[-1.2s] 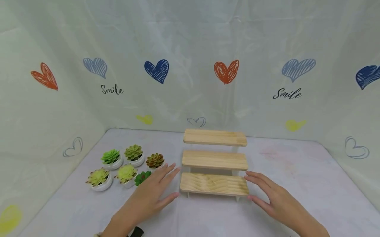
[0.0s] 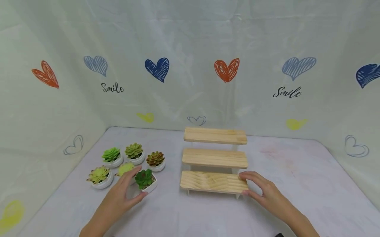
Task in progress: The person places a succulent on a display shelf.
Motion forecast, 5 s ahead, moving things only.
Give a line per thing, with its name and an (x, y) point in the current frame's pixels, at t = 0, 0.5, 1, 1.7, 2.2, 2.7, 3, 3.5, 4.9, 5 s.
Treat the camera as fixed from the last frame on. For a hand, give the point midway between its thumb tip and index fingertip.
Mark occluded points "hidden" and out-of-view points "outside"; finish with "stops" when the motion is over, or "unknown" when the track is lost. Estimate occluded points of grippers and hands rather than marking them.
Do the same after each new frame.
dark green succulent in square white pot: (145, 181) (145, 181) (145, 181) (146, 181) (147, 182) (147, 183) (154, 182) (178, 179) (228, 177) (229, 177)
left hand: (142, 181) (137, 180) (137, 180) (139, 182) (143, 182) (143, 182) (150, 182) (172, 179) (221, 176) (221, 176)

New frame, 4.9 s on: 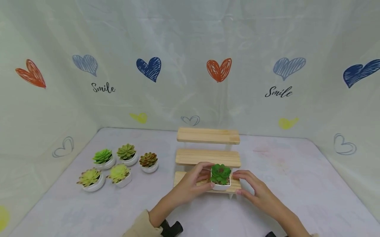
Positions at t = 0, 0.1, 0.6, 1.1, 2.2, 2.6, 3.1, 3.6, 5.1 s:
red-brown succulent in round white pot: (149, 162) (149, 162) (149, 162) (149, 162) (149, 162) (149, 162) (149, 162) (149, 162) (157, 157)
left hand: (214, 176) (214, 176) (215, 174) (215, 175) (161, 147) (150, 149) (148, 155) (148, 158) (156, 156)

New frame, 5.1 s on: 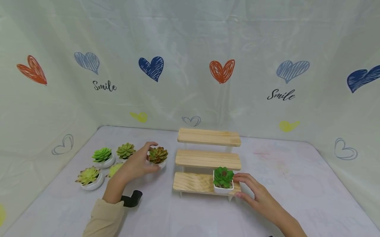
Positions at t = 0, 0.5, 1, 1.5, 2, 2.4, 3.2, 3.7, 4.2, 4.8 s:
red-brown succulent in round white pot: (157, 157) (164, 156) (176, 163) (191, 176) (196, 179) stops
left hand: (157, 156) (162, 155) (176, 162) (191, 175) (195, 181) (194, 178) (192, 176) (181, 173) (171, 166) (140, 158)

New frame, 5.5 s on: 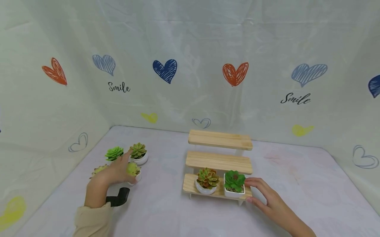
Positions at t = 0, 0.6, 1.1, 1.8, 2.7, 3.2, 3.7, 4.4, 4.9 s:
pale green succulent in square white pot: (132, 172) (132, 173) (139, 171) (154, 159) (173, 152) (187, 154) (191, 153) (200, 153) (212, 153)
left hand: (131, 166) (128, 167) (135, 165) (151, 156) (169, 149) (180, 151) (185, 154) (195, 154) (206, 154)

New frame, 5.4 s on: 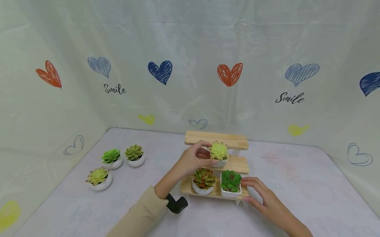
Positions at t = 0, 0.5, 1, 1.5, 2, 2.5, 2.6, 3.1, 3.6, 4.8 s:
pale green succulent in square white pot: (219, 154) (222, 154) (227, 155) (232, 157) stops
left hand: (214, 155) (215, 154) (219, 156) (223, 155) (212, 151) (173, 150) (166, 151) (126, 161) (100, 167) (95, 178)

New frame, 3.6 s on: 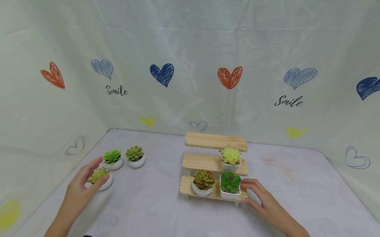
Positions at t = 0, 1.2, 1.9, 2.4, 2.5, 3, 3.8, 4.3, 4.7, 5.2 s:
pale green succulent in round white bowl: (100, 178) (101, 178) (105, 176) (125, 167) (131, 165) (158, 161) (186, 158) (193, 156) (195, 156) (199, 155)
left hand: (102, 167) (96, 178) (102, 175) (124, 167) (130, 165) (158, 161) (185, 158) (187, 155) (188, 160) (191, 159)

